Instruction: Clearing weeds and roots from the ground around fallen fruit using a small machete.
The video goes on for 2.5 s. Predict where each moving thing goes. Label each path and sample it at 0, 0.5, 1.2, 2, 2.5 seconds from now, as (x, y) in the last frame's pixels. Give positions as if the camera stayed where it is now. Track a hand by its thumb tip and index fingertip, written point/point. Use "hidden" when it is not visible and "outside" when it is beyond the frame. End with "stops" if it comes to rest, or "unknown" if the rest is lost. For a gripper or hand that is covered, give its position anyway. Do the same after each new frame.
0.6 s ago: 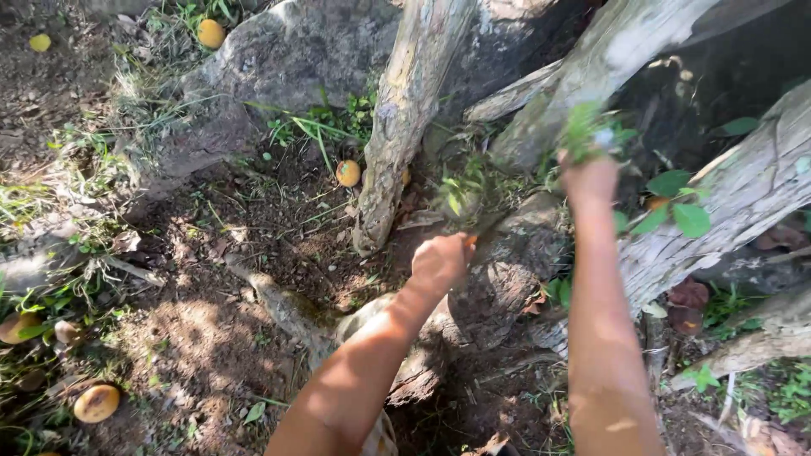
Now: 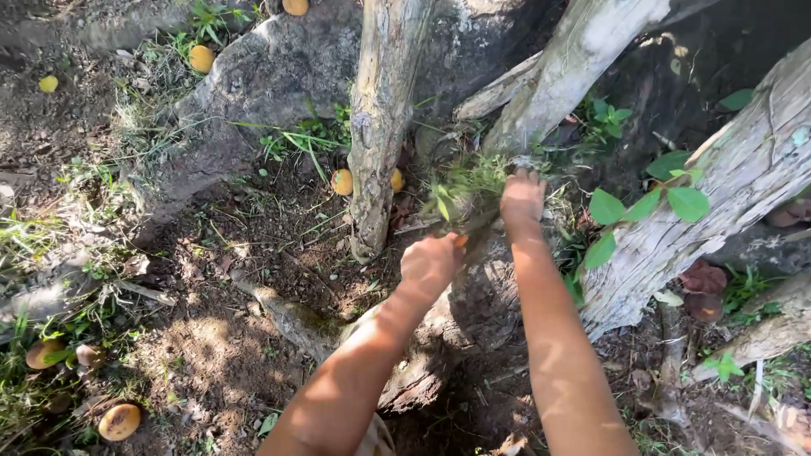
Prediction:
small machete with orange handle: (465, 236) (478, 237) (489, 287) (478, 312) (453, 358)
bunch of green weeds: (497, 175) (541, 176) (533, 228) (587, 265) (629, 278)
left hand: (460, 249)/(452, 251) (468, 246)/(468, 239) (478, 294)/(477, 289) (472, 323)/(461, 311) (451, 373)/(447, 347)
right hand: (513, 193)/(517, 182) (552, 199)/(562, 175) (549, 261)/(556, 250) (571, 295)/(568, 281) (588, 301)/(585, 305)

